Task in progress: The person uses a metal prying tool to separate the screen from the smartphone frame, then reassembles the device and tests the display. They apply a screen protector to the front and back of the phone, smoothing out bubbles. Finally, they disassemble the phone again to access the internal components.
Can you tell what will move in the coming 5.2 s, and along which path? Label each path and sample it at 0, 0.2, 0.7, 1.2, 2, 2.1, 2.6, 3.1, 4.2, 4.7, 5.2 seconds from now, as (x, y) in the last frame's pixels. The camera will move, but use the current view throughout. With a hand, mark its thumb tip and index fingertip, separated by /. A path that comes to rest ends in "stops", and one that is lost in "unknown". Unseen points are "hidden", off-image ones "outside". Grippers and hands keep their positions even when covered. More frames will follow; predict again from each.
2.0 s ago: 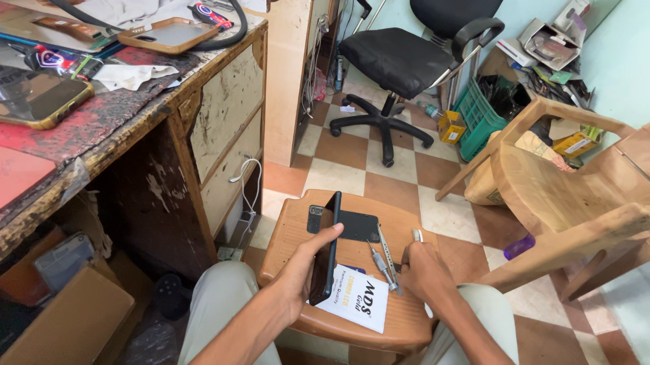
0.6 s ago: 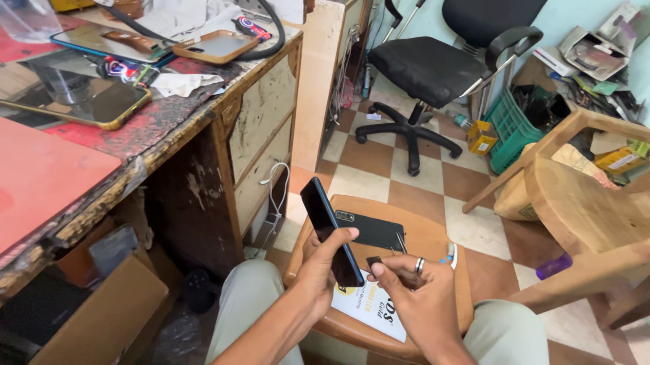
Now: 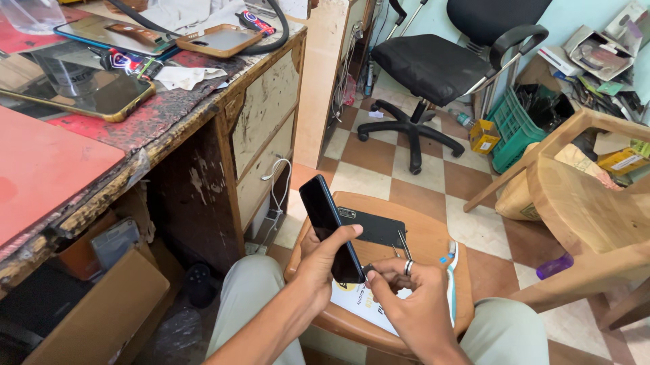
black smartphone with blue frame: (331, 229) (332, 230) (332, 232) (334, 236) (335, 235) (334, 235) (328, 232) (330, 233) (330, 236) (335, 241) (339, 242)
thin metal prying tool: (368, 270) (367, 268) (367, 271) (363, 280) (378, 265) (376, 260) (362, 269) (360, 272) (356, 281) stops
left hand: (358, 229)/(341, 229) (359, 231)/(342, 230) (359, 232)/(345, 228) (363, 242)/(348, 233) (356, 240)/(343, 238) (354, 239)/(342, 238) (350, 236)/(340, 232) (352, 236)/(343, 234) (359, 242)/(344, 235) (354, 240)/(350, 241) (358, 244)/(350, 246)
right hand: (370, 277)/(369, 276) (371, 276)/(370, 273) (370, 276)/(367, 275) (363, 285)/(365, 291) (381, 265)/(375, 274) (380, 266)/(373, 271) (366, 276)/(368, 257) (364, 279)/(363, 269) (356, 285)/(355, 287) (355, 288)/(357, 284) (357, 288)/(360, 284)

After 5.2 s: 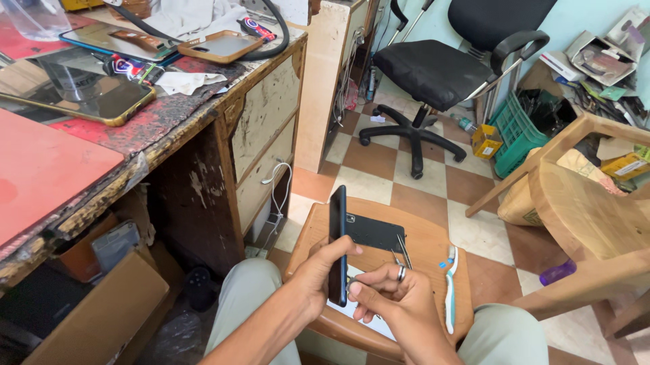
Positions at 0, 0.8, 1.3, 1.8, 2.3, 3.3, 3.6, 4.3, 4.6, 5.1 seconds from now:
thin metal prying tool: (350, 284) (358, 276) (399, 264) (418, 273) hidden hidden hidden hidden hidden hidden
left hand: (356, 247)/(349, 249) (364, 240)/(355, 249) (360, 243)/(342, 243) (364, 250)/(346, 246) (363, 252)/(340, 246) (362, 253)/(343, 238) (361, 253)/(343, 241) (358, 246)/(341, 236) (364, 252)/(340, 230) (370, 256)/(346, 231)
right hand: (355, 290)/(358, 287) (363, 281)/(361, 281) (410, 276)/(403, 259) (422, 274)/(415, 266) (371, 284)/(369, 281) (377, 280)/(372, 279) (379, 280)/(372, 277) (373, 280)/(370, 272) (375, 281)/(368, 270) (380, 279)/(371, 271)

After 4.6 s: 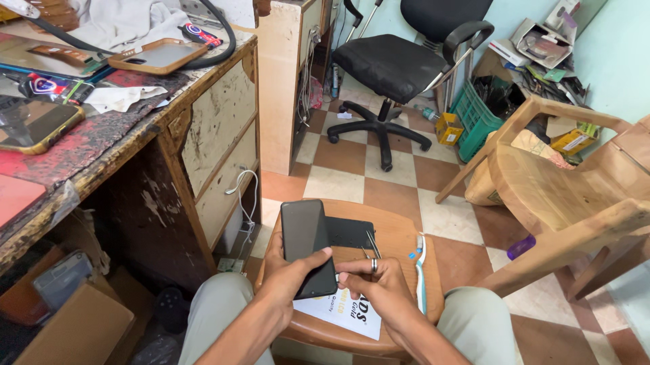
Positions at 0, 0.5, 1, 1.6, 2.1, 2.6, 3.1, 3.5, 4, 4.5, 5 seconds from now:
black smartphone with blue frame: (309, 247) (310, 248) (309, 249) (307, 251) (309, 251) (309, 245) (301, 236) (304, 236) (305, 237) (311, 245) (334, 267)
tiny white sticker: (337, 277) (341, 277) (340, 277) (362, 240) (349, 230) stops
left hand: (327, 252)/(303, 232) (333, 256)/(310, 233) (331, 260)/(308, 218) (329, 256)/(303, 222) (331, 258)/(311, 236) (329, 252)/(313, 229) (323, 246)/(304, 222) (326, 250)/(310, 218) (326, 250)/(310, 217) (335, 260)/(322, 237) (357, 290)/(341, 247)
right hand: (342, 279)/(335, 269) (346, 276)/(338, 270) (345, 279)/(335, 271) (373, 242)/(370, 241) (363, 223)/(366, 214) (340, 260)/(327, 256) (335, 264)/(324, 248) (334, 269)/(325, 249) (335, 264)/(327, 250) (340, 262)/(344, 232) (362, 242)/(360, 205)

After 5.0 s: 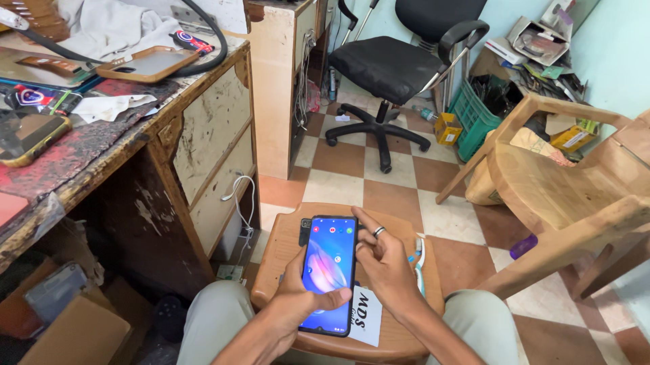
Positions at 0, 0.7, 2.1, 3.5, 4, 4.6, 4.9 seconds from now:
black smartphone with blue frame: (328, 274) (331, 281) (309, 294) (288, 298) (291, 290) (299, 266) (301, 265)
blue printed screen protector: (349, 282) (349, 282) (349, 282) (335, 289) (368, 232) (351, 220) (354, 219)
left hand: (351, 297)/(336, 253) (353, 303)/(337, 256) (329, 312)/(328, 263) (309, 309)/(302, 277) (318, 291)/(305, 267) (312, 251)/(301, 240) (314, 251)/(302, 237)
right hand: (356, 248)/(354, 210) (369, 234)/(352, 223) (357, 254)/(337, 245) (342, 307)/(349, 284) (385, 227)/(386, 222) (337, 261)/(337, 252) (338, 262)/(341, 254)

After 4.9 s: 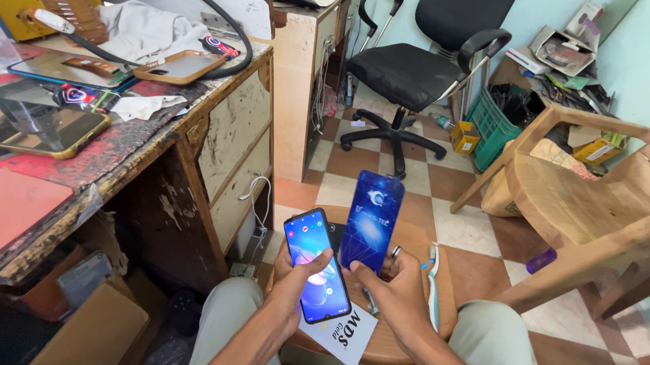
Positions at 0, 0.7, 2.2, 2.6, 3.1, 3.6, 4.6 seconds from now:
black smartphone with blue frame: (317, 266) (324, 284) (330, 313) (324, 310) (326, 321) (324, 332) (332, 324)
blue printed screen protector: (371, 223) (373, 240) (373, 228) (371, 221) (346, 246) (333, 256) (337, 244)
left hand: (331, 253)/(319, 239) (341, 270)/(329, 254) (350, 262)/(347, 264) (353, 265)/(347, 262) (368, 294)/(365, 270) (365, 308)/(365, 275) (353, 290)/(339, 284)
right hand: (354, 265)/(357, 257) (349, 274)/(350, 281) (360, 262)/(361, 277) (359, 259)/(363, 271) (357, 270)/(361, 270) (348, 278)/(361, 280) (355, 273)/(362, 282)

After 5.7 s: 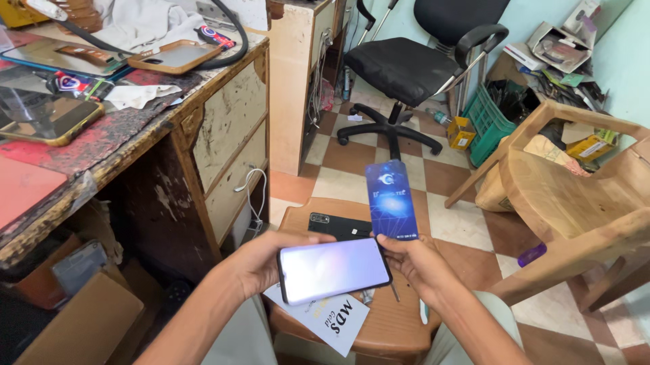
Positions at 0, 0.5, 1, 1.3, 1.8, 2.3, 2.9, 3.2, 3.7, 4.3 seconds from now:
black smartphone with blue frame: (334, 270) (292, 240) (292, 234) (289, 233) (285, 234) (282, 241) (280, 240) (287, 242) (294, 244) (304, 248)
blue printed screen protector: (391, 201) (376, 210) (372, 208) (369, 212) (365, 213) (368, 211) (374, 217) (360, 226) (341, 238) (353, 228)
left hand: (314, 241)/(327, 243) (304, 229)/(304, 218) (328, 264)/(311, 215) (294, 218)/(310, 210) (287, 209)/(303, 210) (279, 215)/(292, 215) (280, 215)/(291, 215) (290, 221)/(291, 222) (300, 226)/(298, 225) (316, 228)/(312, 233)
right hand: (381, 238)/(375, 234) (354, 250)/(349, 252) (349, 247)/(348, 255) (347, 250)/(348, 258) (343, 255)/(345, 260) (342, 251)/(345, 262) (337, 255)/(335, 261) (337, 263)/(344, 274) (337, 269)/(350, 279) (338, 265)/(349, 285)

